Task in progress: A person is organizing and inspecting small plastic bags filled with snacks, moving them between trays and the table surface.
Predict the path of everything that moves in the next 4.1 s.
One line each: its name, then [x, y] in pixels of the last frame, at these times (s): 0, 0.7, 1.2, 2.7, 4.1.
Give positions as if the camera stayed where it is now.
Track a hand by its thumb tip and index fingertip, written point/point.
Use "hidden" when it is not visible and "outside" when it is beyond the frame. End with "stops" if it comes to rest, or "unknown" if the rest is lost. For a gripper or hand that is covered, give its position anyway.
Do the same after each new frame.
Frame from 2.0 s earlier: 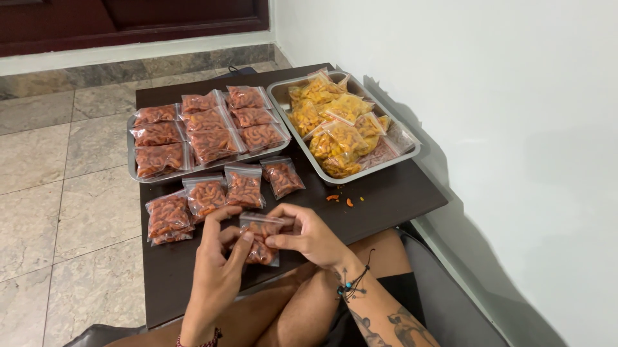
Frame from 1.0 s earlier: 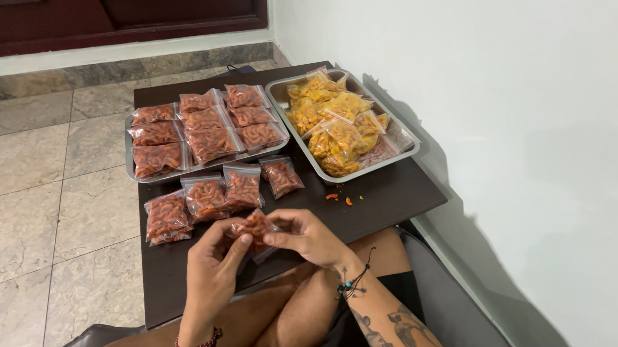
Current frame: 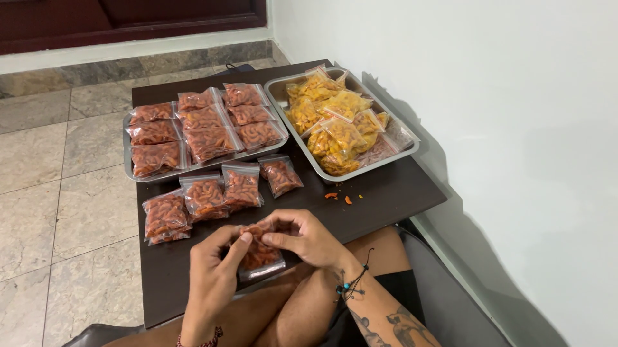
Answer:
zip bag of red snacks: [259, 251] [260, 249] [263, 230] [260, 247] [271, 188]
left hand: [247, 234]/[257, 234] [259, 242]/[252, 212] [263, 243]/[249, 206] [257, 234]/[250, 205] [234, 226]/[218, 199]
right hand: [262, 237]/[255, 233] [262, 235]/[265, 236] [272, 223]/[275, 219] [269, 233]/[263, 233] [277, 202]/[278, 184]

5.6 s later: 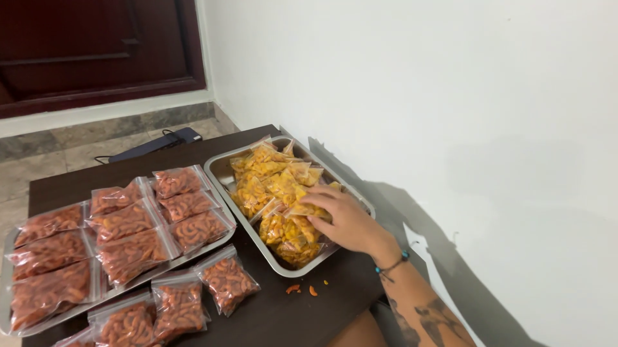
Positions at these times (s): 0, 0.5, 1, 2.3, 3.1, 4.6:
zip bag of red snacks: [180, 307] [180, 307] [180, 307] [42, 280] [59, 286] [63, 290]
zip bag of yellow snacks: [322, 200] [335, 175] [305, 192] [312, 206] stops
right hand: [306, 215]/[297, 201] [340, 173]/[341, 156] [314, 203]/[310, 191] [244, 342]/[226, 337] [236, 336]/[232, 329] [236, 342]/[229, 328]

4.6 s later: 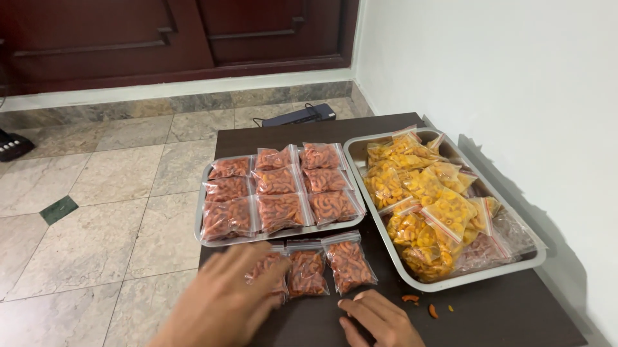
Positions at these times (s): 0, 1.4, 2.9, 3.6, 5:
zip bag of red snacks: [267, 271] [230, 181] [230, 186] stops
zip bag of red snacks: [225, 282] [225, 282] [212, 269] [236, 159] [239, 164]
left hand: [274, 295]/[283, 261] [226, 178]/[231, 176] [209, 279]/[230, 272] [216, 149]/[235, 152] [273, 295]/[278, 288]

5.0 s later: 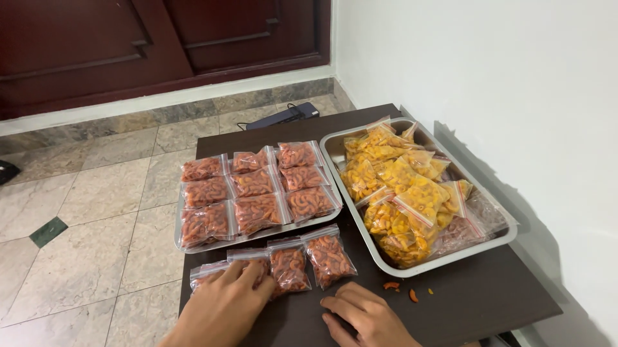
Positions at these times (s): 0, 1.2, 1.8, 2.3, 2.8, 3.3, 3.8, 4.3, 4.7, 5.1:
zip bag of red snacks: [249, 267] [255, 179] stops
zip bag of red snacks: [206, 276] [206, 276] [206, 276] [206, 276] [206, 276] [226, 288] [221, 275] [252, 135] [260, 154] [262, 154]
left hand: [256, 294]/[261, 288] [253, 184]/[256, 170] [223, 189]/[239, 196] [243, 281]/[227, 273] [213, 302]/[219, 278] [244, 310]/[225, 286] [206, 288]/[225, 285] [235, 144]/[251, 133] [255, 155]/[260, 154] [253, 161]/[263, 153]

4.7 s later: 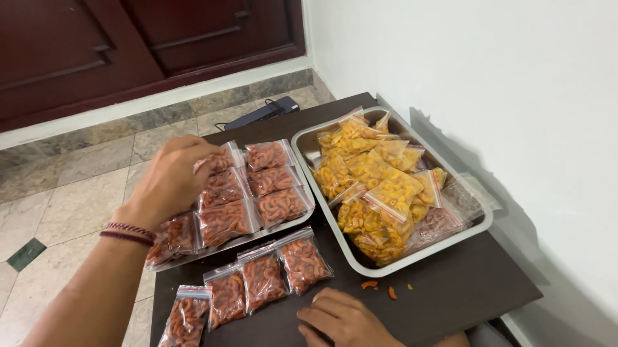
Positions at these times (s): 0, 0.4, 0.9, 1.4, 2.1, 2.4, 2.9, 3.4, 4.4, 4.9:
zip bag of red snacks: [186, 318] [186, 318] [192, 318] [176, 306] [286, 199] [286, 201] [278, 205] stops
zip bag of red snacks: [226, 295] [226, 295] [226, 295] [226, 295] [226, 295] [226, 295] [226, 292] [216, 309] [265, 170] [270, 176]
left hand: [214, 162]/[221, 160] [210, 169]/[222, 159] [203, 315]/[192, 305] [177, 332]/[174, 320] [277, 217]/[288, 208] [270, 219]/[282, 204] [234, 315]/[225, 306] [240, 329]/[211, 305] [268, 187]/[270, 182] [267, 178]/[264, 191]

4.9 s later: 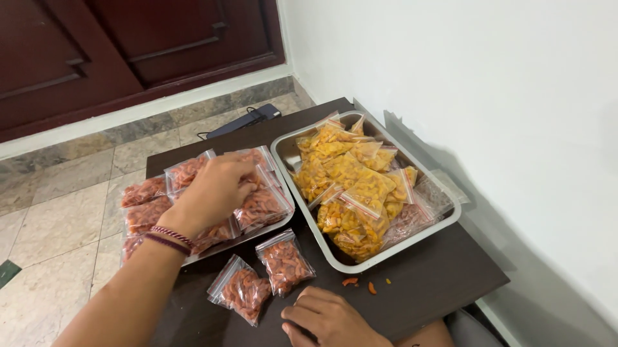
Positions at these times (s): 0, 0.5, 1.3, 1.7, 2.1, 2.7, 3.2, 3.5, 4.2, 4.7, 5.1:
zip bag of red snacks: [239, 289] [249, 295] [237, 297] [231, 174] [247, 155] [238, 160] stops
zip bag of red snacks: hidden hidden hidden [232, 305] [232, 305] [232, 305] [240, 304] [221, 300] [154, 248] stops
left hand: [247, 182]/[244, 195] [255, 289]/[245, 281] [228, 317]/[236, 286] [242, 187]/[238, 180] [237, 160]/[241, 161] [242, 197]/[254, 197] [234, 333]/[240, 284] [209, 321]/[222, 279] [172, 269]/[162, 215] [198, 271]/[179, 214] [302, 287]/[305, 263]

